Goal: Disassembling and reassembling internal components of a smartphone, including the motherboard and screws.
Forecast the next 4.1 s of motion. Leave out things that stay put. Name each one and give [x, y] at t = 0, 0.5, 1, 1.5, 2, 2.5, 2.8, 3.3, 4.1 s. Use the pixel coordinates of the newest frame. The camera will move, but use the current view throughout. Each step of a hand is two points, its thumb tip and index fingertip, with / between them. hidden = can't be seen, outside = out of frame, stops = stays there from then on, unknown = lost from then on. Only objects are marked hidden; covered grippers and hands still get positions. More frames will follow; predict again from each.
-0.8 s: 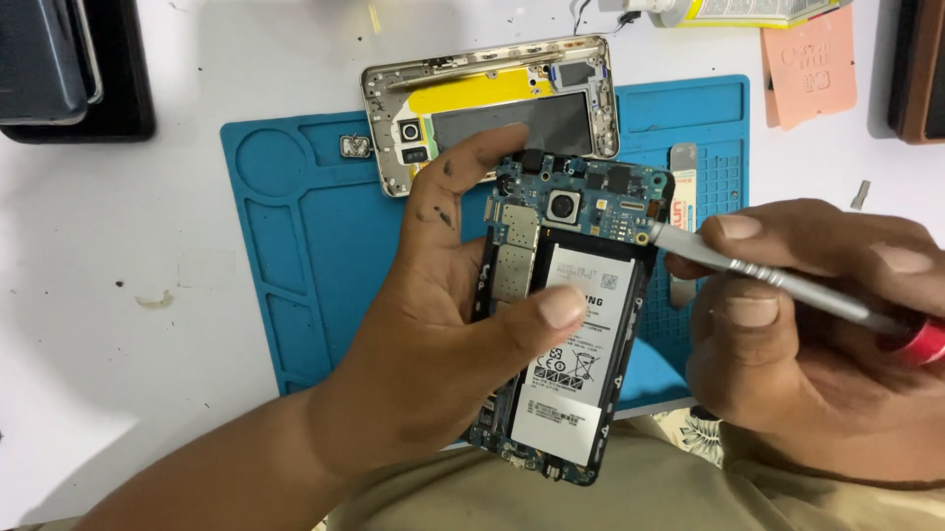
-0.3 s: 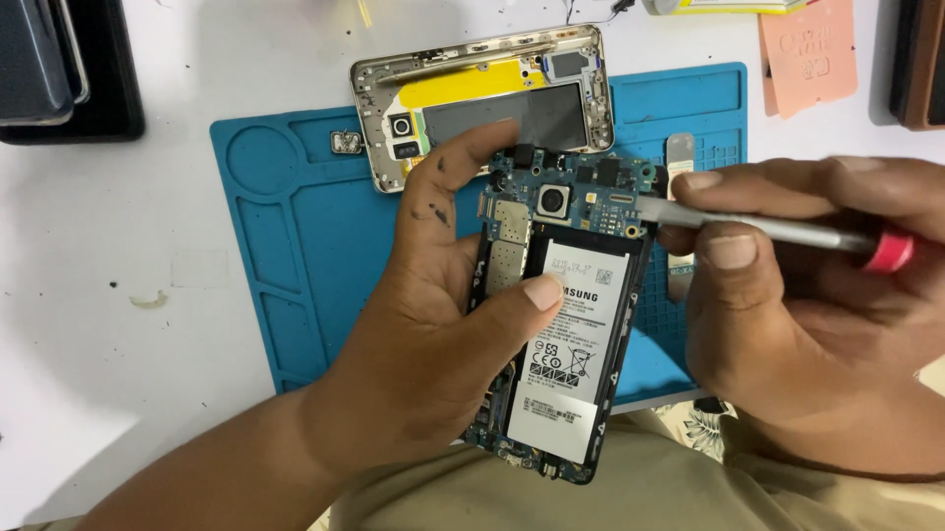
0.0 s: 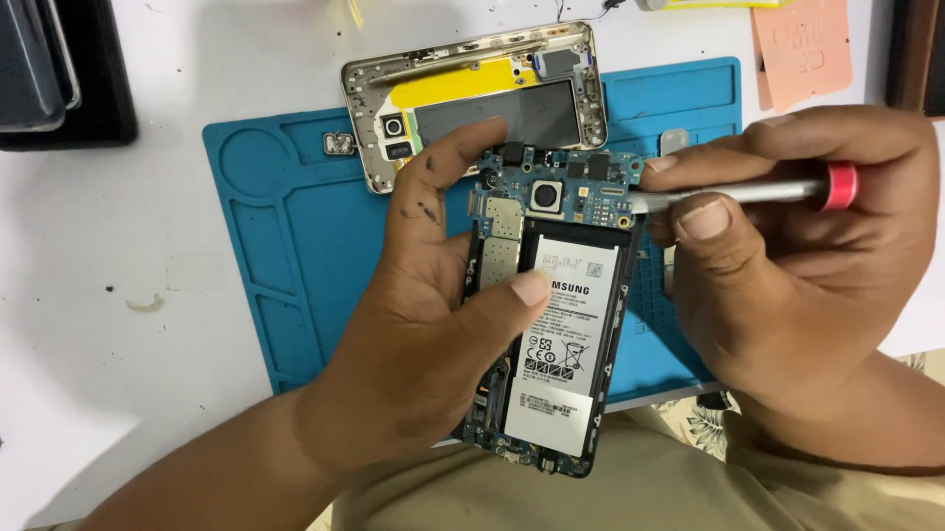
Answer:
silver screwdriver with red cap: [743, 193] [731, 183] [741, 191] [742, 176] [764, 169] [754, 170] [762, 164] [751, 163] [767, 183]
left hand: [539, 276]/[499, 134] [539, 278]/[495, 134] [539, 279]/[500, 136] [541, 279]/[498, 134] [557, 299]/[515, 144] [544, 291]/[512, 148] [547, 297]/[512, 151] [559, 316]/[510, 167] [566, 308]/[532, 175]
right hand: [696, 202]/[777, 146] [699, 193]/[747, 152] [710, 188]/[776, 162] [710, 175]/[760, 146] [738, 170]/[755, 127] [728, 166]/[757, 115] [737, 158]/[761, 120] [725, 156]/[747, 120] [741, 185]/[732, 154]

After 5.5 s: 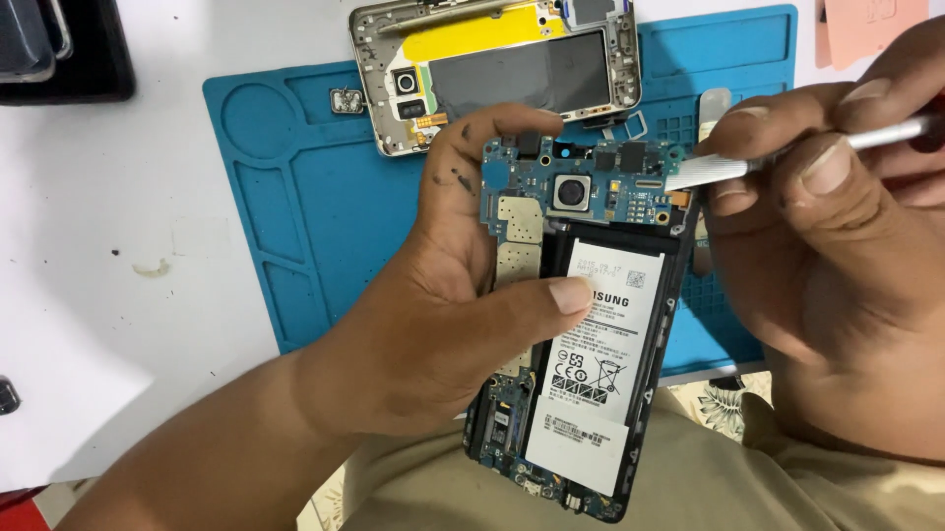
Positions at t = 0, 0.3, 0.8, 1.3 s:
silver screwdriver with red cap: [812, 150] [808, 144] [815, 178] [800, 184]
left hand: [579, 285]/[553, 129] [576, 282]/[549, 133] [575, 272]/[556, 123] [578, 269]/[547, 95]
right hand: [799, 161]/[808, 117] [803, 148]/[845, 102] [821, 185]/[804, 158] [863, 169]/[863, 105]

